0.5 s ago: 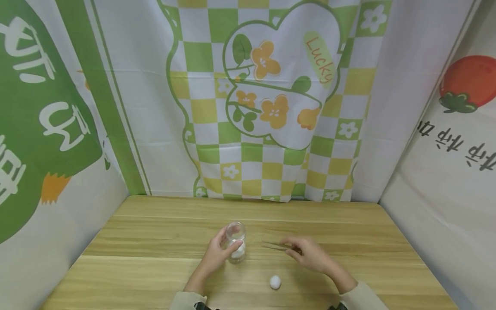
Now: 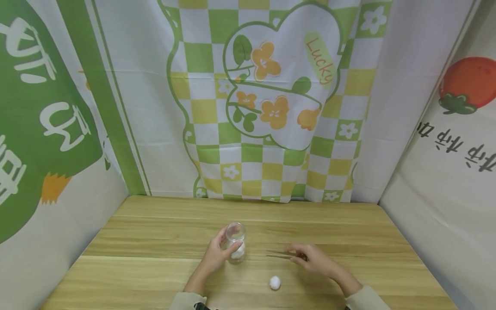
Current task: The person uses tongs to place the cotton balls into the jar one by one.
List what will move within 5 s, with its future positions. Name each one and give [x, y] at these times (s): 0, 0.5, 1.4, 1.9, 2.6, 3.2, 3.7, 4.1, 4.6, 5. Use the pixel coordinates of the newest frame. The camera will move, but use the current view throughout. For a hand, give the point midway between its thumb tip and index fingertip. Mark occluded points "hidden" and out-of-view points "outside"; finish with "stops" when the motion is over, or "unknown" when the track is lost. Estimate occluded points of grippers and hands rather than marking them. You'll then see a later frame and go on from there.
metal tweezers: [287, 255] [290, 262] [292, 270] [294, 275] [293, 277] [293, 271] [293, 265] [291, 259] [285, 249] [281, 241]
white cotton ball: [275, 282] [275, 282] [275, 282] [275, 282] [275, 284] [274, 278] [273, 269] [272, 261] [266, 249] [261, 240]
right hand: [279, 252] [282, 260] [284, 268] [287, 273] [285, 276] [285, 269] [284, 262] [283, 257] [279, 248] [274, 240]

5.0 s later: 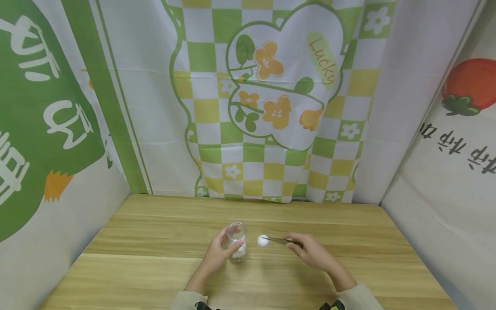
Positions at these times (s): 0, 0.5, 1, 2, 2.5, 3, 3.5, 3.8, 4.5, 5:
metal tweezers: [282, 241] [279, 234] [271, 230] [259, 230] [257, 231] [259, 231] [266, 232] [272, 233] [277, 238] [281, 237]
white cotton ball: [263, 240] [259, 233] [251, 228] [238, 230] [240, 237] stops
right hand: [276, 240] [272, 234] [265, 229] [252, 230] [251, 232] [252, 231] [259, 231] [265, 233] [269, 237] [275, 235]

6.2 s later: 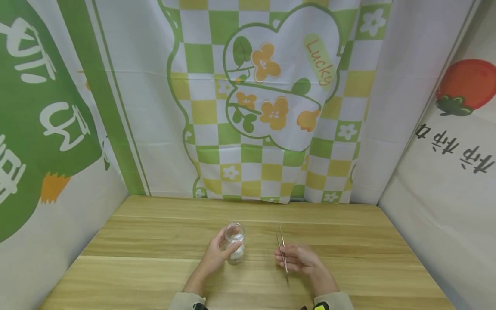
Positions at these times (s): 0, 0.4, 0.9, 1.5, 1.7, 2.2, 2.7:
right hand: [270, 246] [272, 248] [271, 252] [272, 257] stops

